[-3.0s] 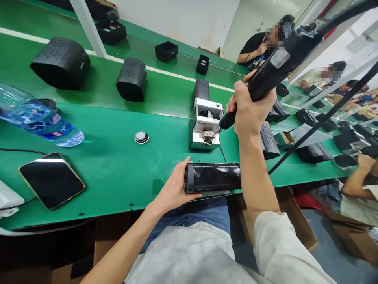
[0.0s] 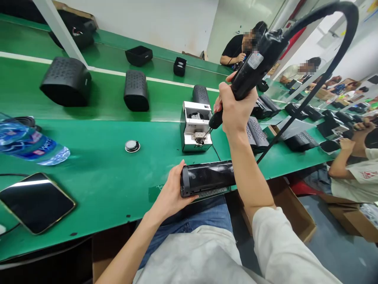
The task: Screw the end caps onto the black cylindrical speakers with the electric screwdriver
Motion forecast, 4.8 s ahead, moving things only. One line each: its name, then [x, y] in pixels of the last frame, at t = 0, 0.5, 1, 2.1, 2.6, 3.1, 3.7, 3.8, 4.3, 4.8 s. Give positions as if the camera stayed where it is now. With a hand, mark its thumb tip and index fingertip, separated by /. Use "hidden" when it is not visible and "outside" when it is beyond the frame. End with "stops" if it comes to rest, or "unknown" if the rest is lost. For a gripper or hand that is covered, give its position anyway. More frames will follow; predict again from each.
black electric screwdriver: [248, 77] [263, 83] [319, 102] [253, 84] [249, 125] [242, 190] [238, 184] [246, 176] [249, 81] [241, 74]
right hand: [221, 74]/[227, 83] [229, 86]/[235, 90] [310, 79]/[306, 87] [221, 88]/[233, 90] unknown

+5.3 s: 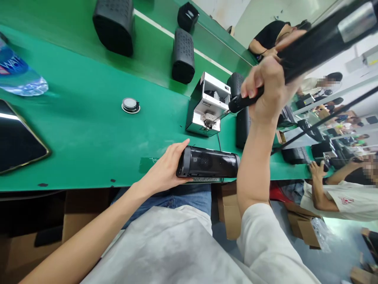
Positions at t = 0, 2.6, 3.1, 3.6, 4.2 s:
black electric screwdriver: [301, 55] hidden hidden outside [314, 56]
black cylindrical speaker: [209, 165] hidden hidden [218, 170] [208, 165]

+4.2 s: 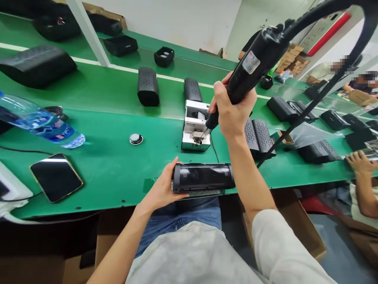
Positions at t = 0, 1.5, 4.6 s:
black electric screwdriver: [243, 77] [325, 186] [264, 178]
black cylindrical speaker: [203, 178] [207, 178] [239, 92]
left hand: [186, 192]/[177, 157] [186, 191]/[178, 158] [245, 83]/[232, 93]
right hand: [215, 82]/[218, 86] [279, 176]/[297, 175] [275, 168]/[264, 167]

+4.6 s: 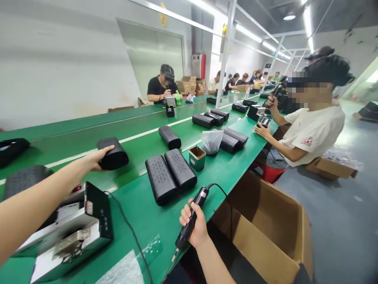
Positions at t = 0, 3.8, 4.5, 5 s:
black electric screwdriver: [191, 221] outside outside hidden
black cylindrical speaker: [113, 154] [141, 157] stops
black cylindrical speaker: [27, 183] [166, 245] [173, 250] [176, 238]
left hand: [122, 139]/[119, 152] outside outside outside

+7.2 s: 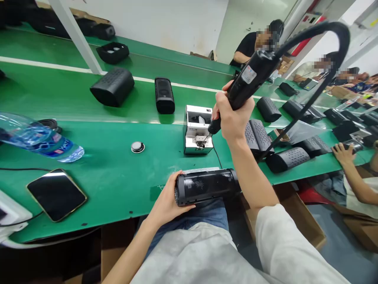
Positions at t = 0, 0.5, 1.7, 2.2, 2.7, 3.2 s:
black electric screwdriver: [242, 87] [240, 87] [237, 115] [235, 125] [224, 138] [216, 147]
left hand: [192, 203]/[183, 172] [194, 203]/[184, 171] [195, 203]/[185, 171] [195, 203]/[186, 172] [200, 217]/[188, 175] [201, 215]/[189, 175]
right hand: [221, 86]/[224, 92] [213, 89]/[222, 95] [220, 102]/[228, 102] [219, 119]/[234, 113] unknown

